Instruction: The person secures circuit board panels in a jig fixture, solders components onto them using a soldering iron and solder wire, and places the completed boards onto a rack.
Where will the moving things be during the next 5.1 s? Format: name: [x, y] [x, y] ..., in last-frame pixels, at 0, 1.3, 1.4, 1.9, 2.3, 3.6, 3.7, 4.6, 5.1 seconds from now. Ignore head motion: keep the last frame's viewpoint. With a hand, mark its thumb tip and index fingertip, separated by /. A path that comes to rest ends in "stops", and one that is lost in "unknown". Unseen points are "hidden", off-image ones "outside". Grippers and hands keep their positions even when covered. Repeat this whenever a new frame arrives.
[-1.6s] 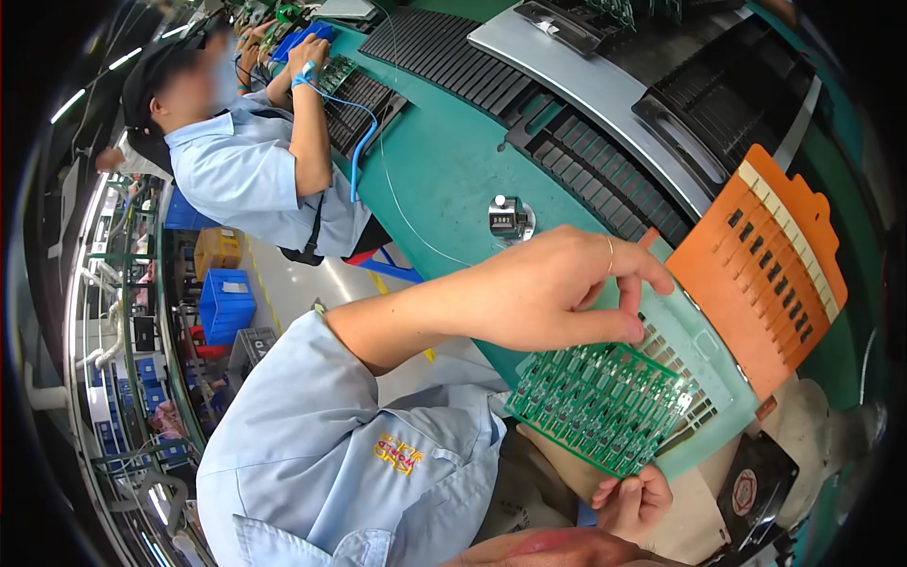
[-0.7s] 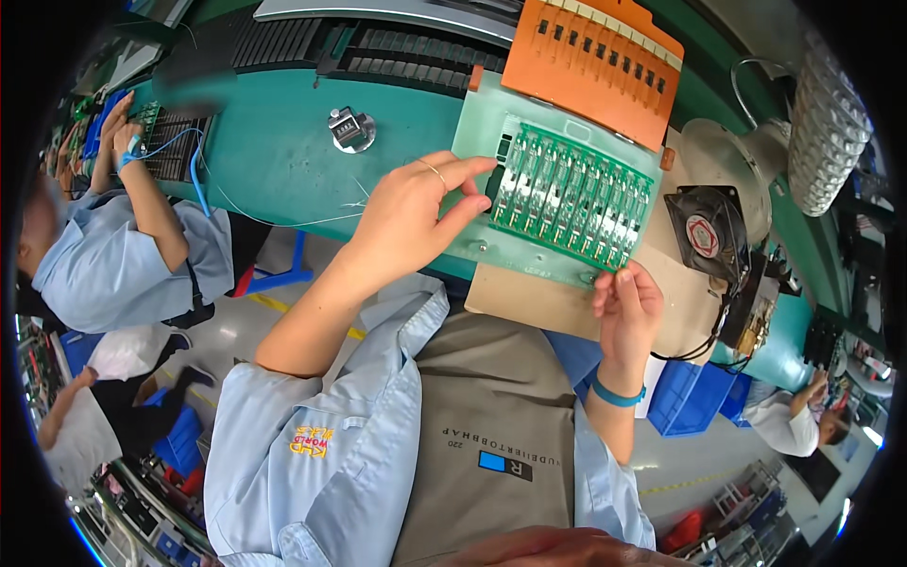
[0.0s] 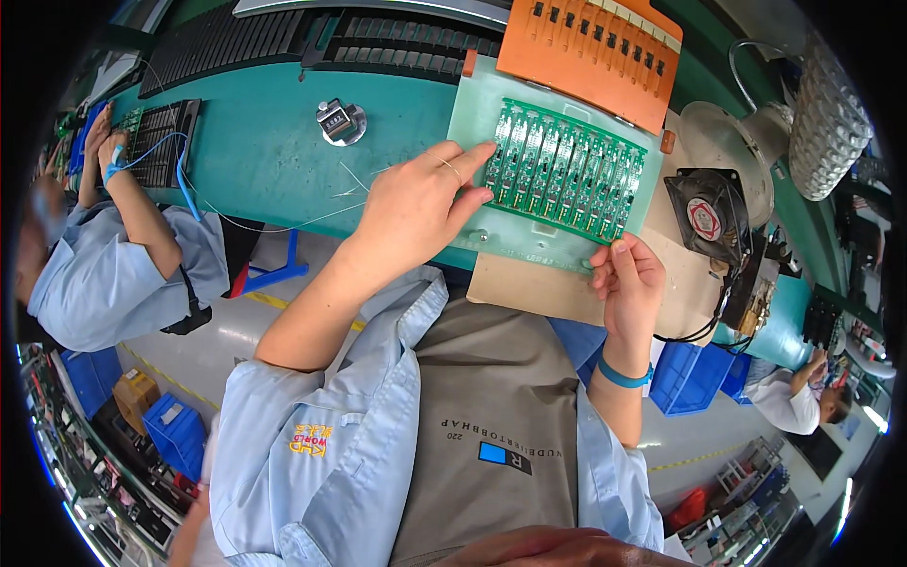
thin solder wire: [451, 169] hidden hidden hidden hidden [387, 194] [386, 193] hidden hidden
left hand: [475, 195]/[487, 150] [468, 124]/[469, 56] [487, 59]/outside outside [503, 4]/outside [445, 187]/[469, 176] [443, 188]/[466, 177] [443, 178]/[472, 161] [508, 210]/[543, 171]
right hand: [616, 245]/[603, 237] [600, 248]/[606, 235] [600, 248]/[605, 234] [600, 247]/[601, 231] [597, 248]/[598, 231] [585, 271]/[587, 257] [590, 277]/[594, 264] [569, 245]/[580, 233] [561, 225]/[569, 221]

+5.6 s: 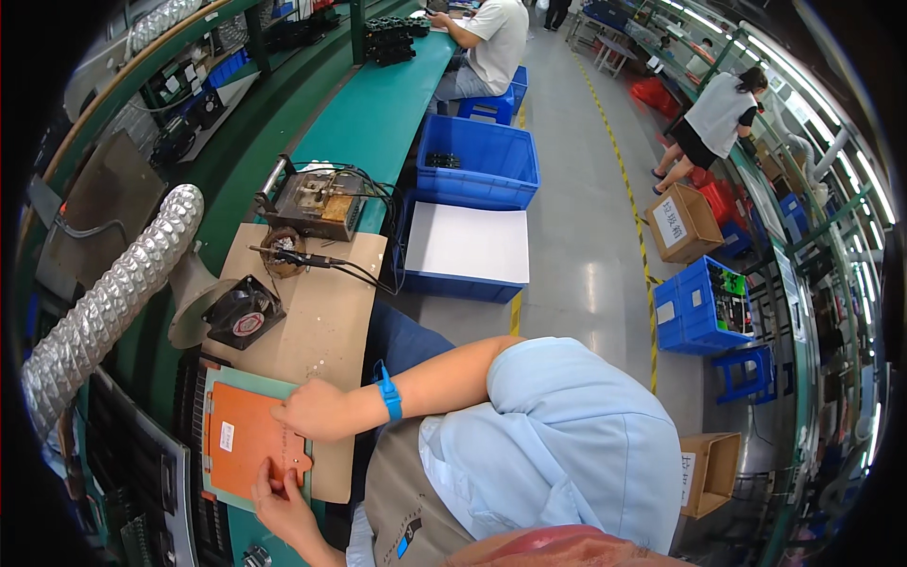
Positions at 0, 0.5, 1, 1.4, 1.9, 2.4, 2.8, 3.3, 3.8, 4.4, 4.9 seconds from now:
green circuit board panel: hidden hidden hidden hidden hidden hidden hidden hidden [281, 497] [273, 451] [271, 438]
green jig with orange hinged lid: [255, 442] [255, 442] [255, 442] [255, 442] [255, 442] [255, 442] [258, 450] [253, 451] [286, 487] [285, 451] [273, 440]
left hand: [291, 478]/[264, 460] [287, 508]/[266, 490] [284, 507]/[265, 487] [281, 508]/[265, 487] [274, 506]/[261, 489] [285, 507]/[269, 493] [288, 512]/[266, 515] [287, 518]/[276, 521] [339, 519]/[339, 521] [317, 523]/[304, 518] [288, 502]/[269, 491]
right hand: [294, 430]/[292, 420] [304, 503]/[297, 498] [297, 503]/[291, 498] [294, 502]/[281, 498] [288, 505]/[272, 499] [295, 506]/[280, 497] [284, 392]/[254, 375] [276, 384]/[244, 364] [281, 393]/[265, 440] [291, 388]/[269, 400] [289, 374]/[265, 373]

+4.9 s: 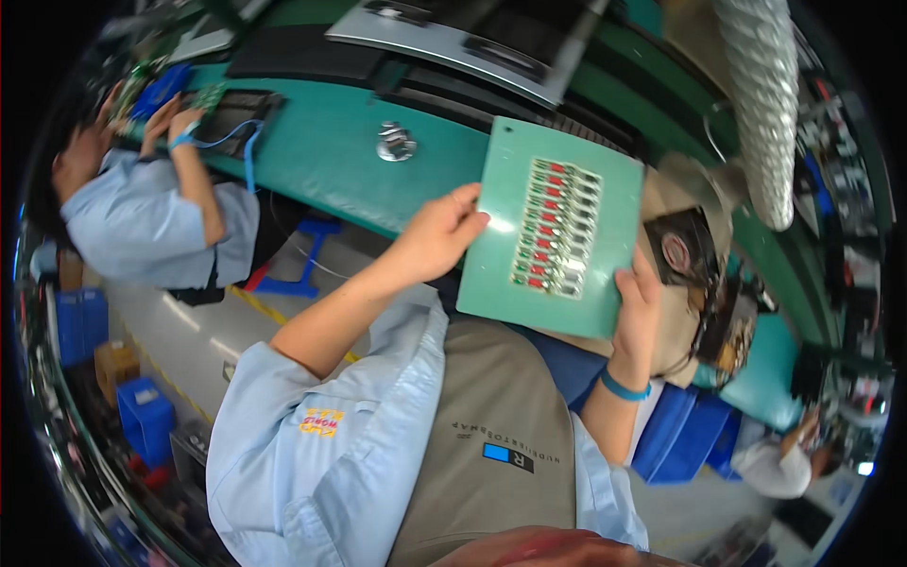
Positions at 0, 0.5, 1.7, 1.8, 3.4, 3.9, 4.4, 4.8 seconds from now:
thin solder wire: hidden hidden [513, 339] [511, 345] [494, 316] [504, 330] [496, 323] [510, 325]
left hand: [480, 222]/[492, 198] [492, 221]/[499, 198] [531, 365]/[540, 245] [530, 368]/[541, 256] [376, 286]/[391, 299] [478, 350]/[498, 332] [483, 311]/[498, 246] [478, 300]/[496, 259]
right hand: [618, 278]/[619, 243] [613, 270]/[627, 247] [586, 363]/[585, 367] [586, 366]/[586, 370] [534, 354]/[545, 358] [525, 366]/[535, 371] [545, 357]/[551, 362] [562, 361]/[561, 367]

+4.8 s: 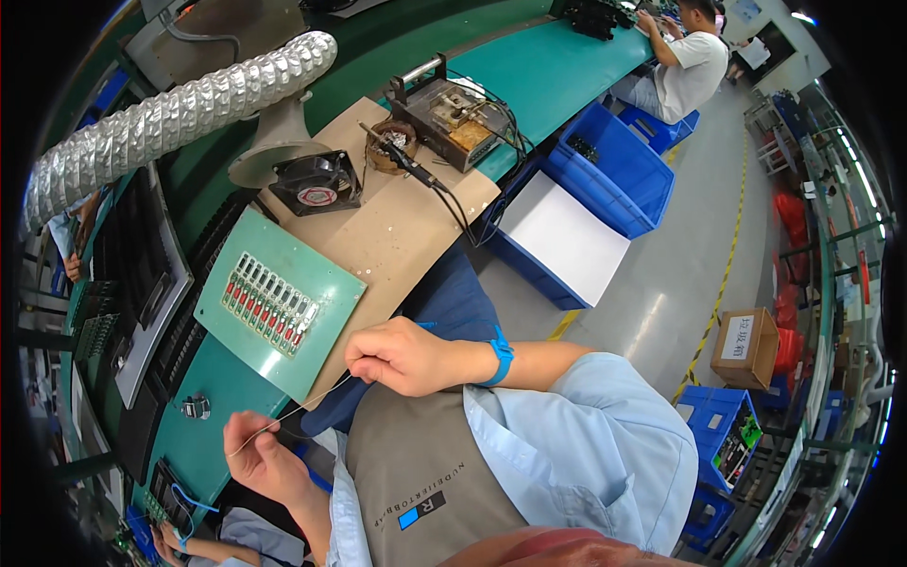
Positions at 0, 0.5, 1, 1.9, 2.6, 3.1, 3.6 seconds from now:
thin solder wire: [291, 414] [315, 427] [287, 423] [264, 378] [205, 350] [175, 332] [190, 291]
black-handled soldering iron: [410, 164] [410, 164] [410, 164] [449, 159] [400, 184] [313, 272] [290, 283]
left hand: [266, 430]/[237, 408] [310, 428]/[302, 424] [291, 424]/[283, 421] [279, 373]/[272, 365] [257, 370]/[251, 363] [184, 337]/[178, 331] [194, 294]/[189, 288]
right hand: [358, 366]/[361, 370] [366, 382]/[365, 383] [405, 257]/[394, 260] [485, 181]/[472, 157] [452, 212]/[425, 181] [325, 302]/[329, 261] [305, 315]/[301, 278]

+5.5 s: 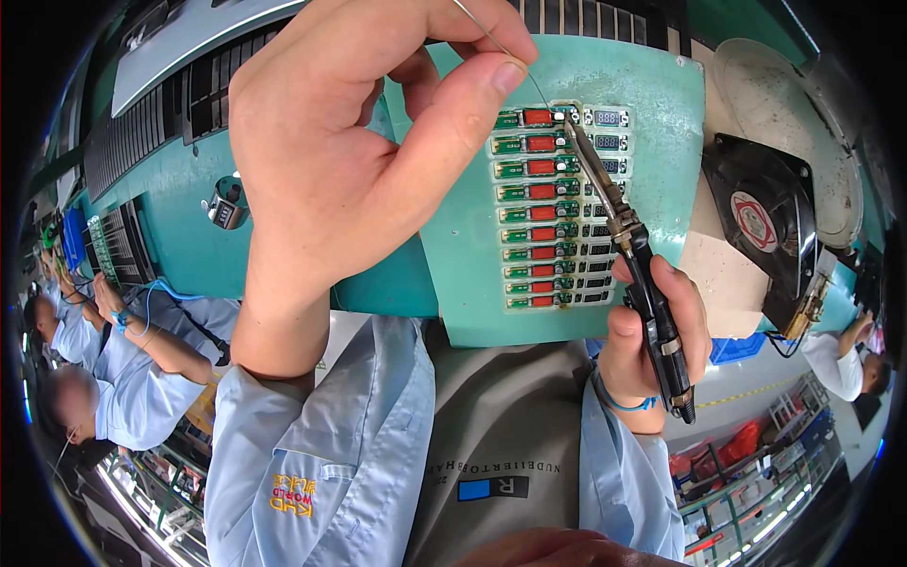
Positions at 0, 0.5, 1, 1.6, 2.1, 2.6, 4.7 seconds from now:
thin solder wire: hidden hidden [501, 58] [514, 86] [519, 88] [524, 90] hidden
black-handled soldering iron: [638, 266] [638, 265] [657, 273] [635, 283] [634, 280] [632, 281] [627, 292]
right hand: [592, 311]/[644, 263] [592, 312]/[646, 263] [608, 332]/[668, 287] [596, 336]/[650, 292] [593, 333]/[645, 286] [594, 334]/[646, 285] [595, 352]/[644, 298]

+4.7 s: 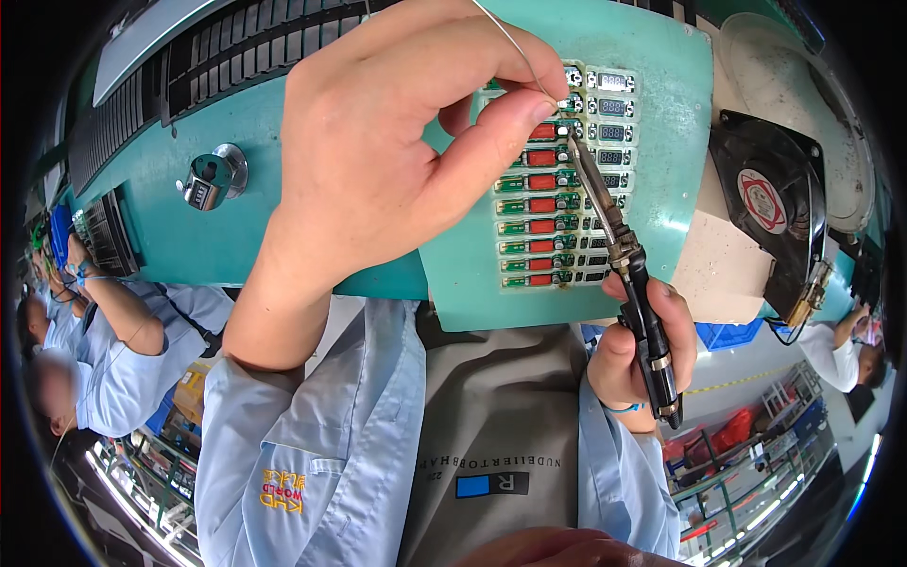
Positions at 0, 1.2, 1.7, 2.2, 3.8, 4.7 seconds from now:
thin solder wire: hidden [526, 106] [523, 103] [511, 108] [517, 121] [516, 146]
black-handled soldering iron: [631, 272] [629, 290] [625, 291] [642, 299] [620, 306] [615, 316]
right hand: [597, 336]/[648, 278] [589, 337]/[639, 297] [590, 344]/[640, 294] [602, 365]/[659, 308] [583, 359]/[632, 317] [581, 368]/[626, 325]

